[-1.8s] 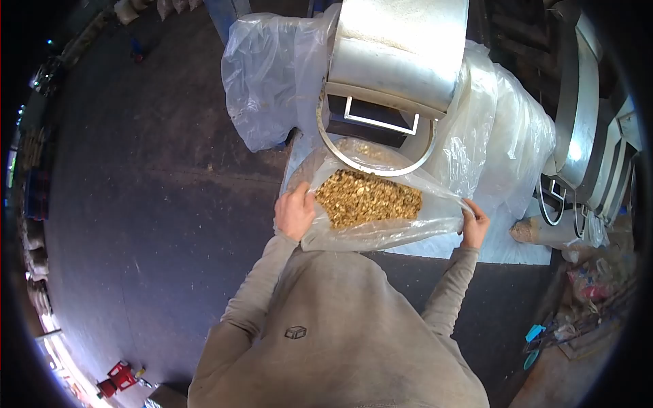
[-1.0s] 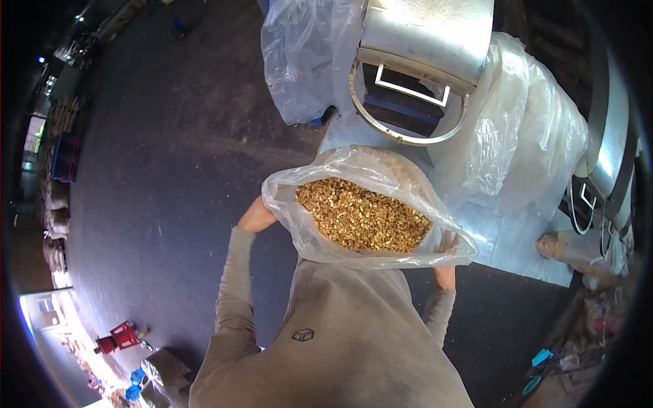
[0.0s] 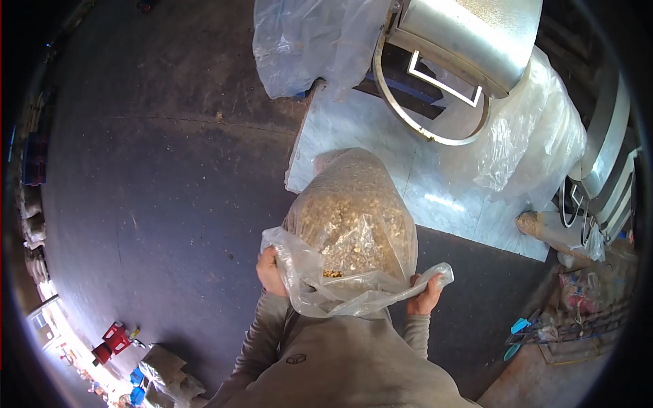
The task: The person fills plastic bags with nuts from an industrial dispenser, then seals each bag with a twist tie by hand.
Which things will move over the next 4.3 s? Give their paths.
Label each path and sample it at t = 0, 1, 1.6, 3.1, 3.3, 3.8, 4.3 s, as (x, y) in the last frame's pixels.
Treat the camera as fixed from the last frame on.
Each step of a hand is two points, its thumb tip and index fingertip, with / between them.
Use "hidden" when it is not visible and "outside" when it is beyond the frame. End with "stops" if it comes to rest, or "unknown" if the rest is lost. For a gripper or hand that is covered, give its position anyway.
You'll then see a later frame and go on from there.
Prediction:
clear plastic bag full of nuts: (349, 224) (372, 189) (365, 138) (359, 199) (364, 204) (344, 392) (344, 392)
left hand: (281, 250)/(288, 249) (335, 99)/(343, 102) (380, 287)/(388, 289) (406, 333)/(407, 329) (405, 335)/(405, 332) (403, 323)/(403, 319) (486, 275)/(478, 269)
right hand: (438, 274)/(432, 271) (452, 143)/(451, 157) (468, 110)/(456, 113) (449, 269)/(449, 260) (447, 297)/(446, 287) (472, 288)/(481, 268) (534, 176)/(527, 169)

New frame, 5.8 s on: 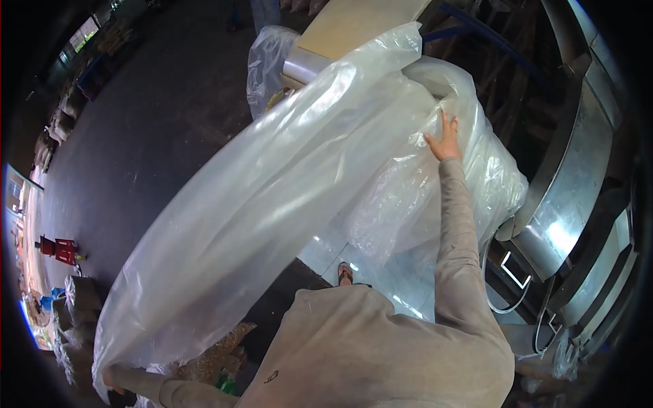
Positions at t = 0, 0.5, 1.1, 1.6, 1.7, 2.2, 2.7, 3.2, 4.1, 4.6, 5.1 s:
clear plastic bag: (260, 199) (253, 224) (249, 210) (222, 193) (218, 182) (224, 131) (194, 117) (204, 165) (205, 179) (246, 163) (276, 151)
left hand: (106, 365)/(108, 372) (167, 293)/(165, 289) (179, 246)/(177, 242) (185, 174)/(183, 170) (183, 162)/(182, 158) (197, 110)/(202, 105) (160, 97)/(160, 93) (159, 140)/(166, 118) (187, 148)/(186, 153) (222, 132)/(223, 134) (254, 117)/(256, 121)
right hand: (426, 132)/(446, 109) (277, 229)/(271, 214) (281, 196)/(292, 177) (255, 201)/(257, 205) (248, 201)/(251, 206) (193, 179)/(208, 173) (217, 162)/(227, 160) (218, 175)/(231, 183) (285, 235)/(283, 227) (328, 185)/(327, 191) (349, 184)/(351, 184)

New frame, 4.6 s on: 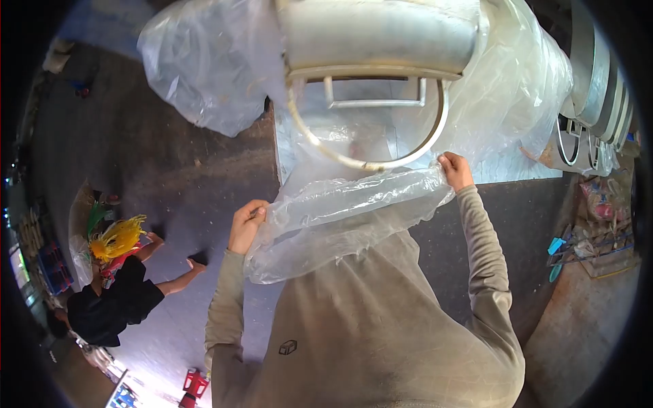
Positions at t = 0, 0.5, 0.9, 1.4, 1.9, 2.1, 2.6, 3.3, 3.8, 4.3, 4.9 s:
clear plastic bag: (347, 214) (379, 175) (367, 149) (358, 129) (361, 124) (357, 125) (357, 112) (351, 113) (363, 119) (360, 118) (350, 125)
left hand: (266, 211)/(270, 212) (300, 158)/(301, 158) (287, 147)/(280, 157) (279, 64)/(279, 72) (275, 45)/(274, 58) (273, 46)/(274, 57) (264, 50)/(267, 56) (269, 48)/(271, 52) (270, 49)/(272, 56) (253, 52)/(261, 68) (279, 59)/(278, 66)
right hand: (443, 156)/(443, 161) (461, 142)/(457, 137) (450, 110)/(457, 118) (446, 45)/(451, 48) (435, 20)/(421, 16) (416, 5)/(401, 2) (259, 2)/(246, 7) (212, 48)/(201, 53) outside outside (452, 21)/(447, 13)

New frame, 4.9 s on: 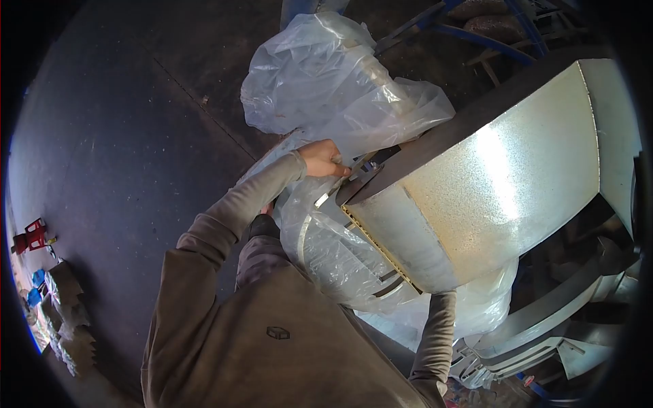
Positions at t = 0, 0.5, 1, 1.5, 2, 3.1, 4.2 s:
clear plastic bag: (332, 250) (344, 253) (354, 272) (354, 273) (345, 269) (374, 291) (375, 296)
metal dispenser gate with handle: (398, 240) (398, 240) (398, 240) (398, 240) (398, 240) (398, 243) (415, 260)
left hand: (347, 170)/(340, 165) (375, 135)/(371, 133) (357, 175)/(353, 151) (351, 161)/(341, 151) (356, 164)/(357, 148) (367, 293)/(373, 277) (418, 301)/(404, 289)
right hand: (458, 251)/(463, 242) (449, 240)/(455, 230) (430, 269)/(438, 262) (428, 266)/(439, 256) (427, 263)/(432, 258) (425, 267)/(429, 259) (426, 267)/(437, 261)

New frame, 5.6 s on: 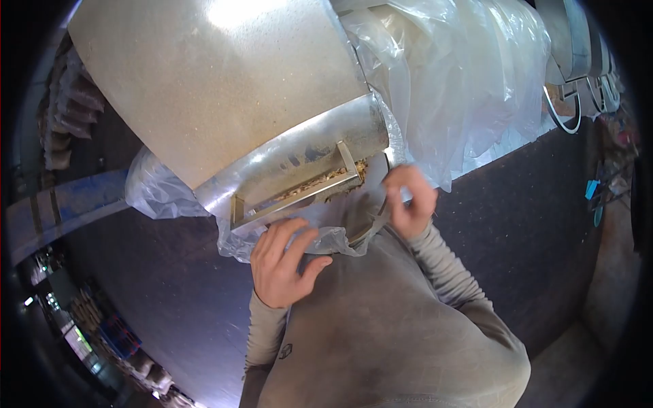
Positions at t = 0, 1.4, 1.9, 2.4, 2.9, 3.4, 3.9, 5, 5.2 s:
clear plastic bag: (342, 216) (319, 222) (301, 202) (305, 203) (338, 207) (342, 189) (341, 175) (321, 160) (321, 160)
left hand: (326, 256)/(310, 234) (314, 282)/(312, 280) (308, 289)/(304, 284) (299, 304)/(294, 301) (308, 295)/(308, 294) (306, 295)/(304, 293) (296, 294)/(295, 292) (391, 350)/(384, 348) (407, 349)/(403, 345)
right hand: (380, 193)/(385, 182) (333, 284)/(329, 275) (350, 266)/(354, 235) (325, 301)/(339, 268) (318, 291)/(329, 273) (351, 268)/(345, 256) (357, 251)/(352, 243) (425, 294)/(431, 284) (457, 281)/(462, 273)

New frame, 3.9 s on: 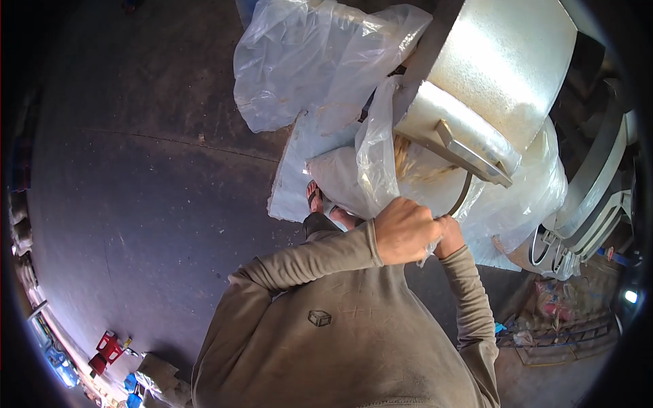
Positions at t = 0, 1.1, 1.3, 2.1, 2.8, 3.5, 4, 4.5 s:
clear plastic bag: (383, 178) (362, 155) (362, 155) (362, 155) (362, 155) (362, 155) (362, 155) hidden
left hand: (424, 235)/(432, 231) (417, 339)/(422, 331) (394, 352)/(398, 345) (376, 361)/(375, 357) (439, 342)/(437, 345) (497, 337)/(495, 336) (515, 327)/(513, 325) (551, 311)/(550, 310)
right hand: (424, 237)/(424, 229) (433, 303)/(447, 295) (414, 319)/(421, 314) (422, 360)/(420, 358) (436, 383)/(433, 382) (468, 367)/(463, 366) (507, 350)/(506, 349) (519, 336)/(518, 336)

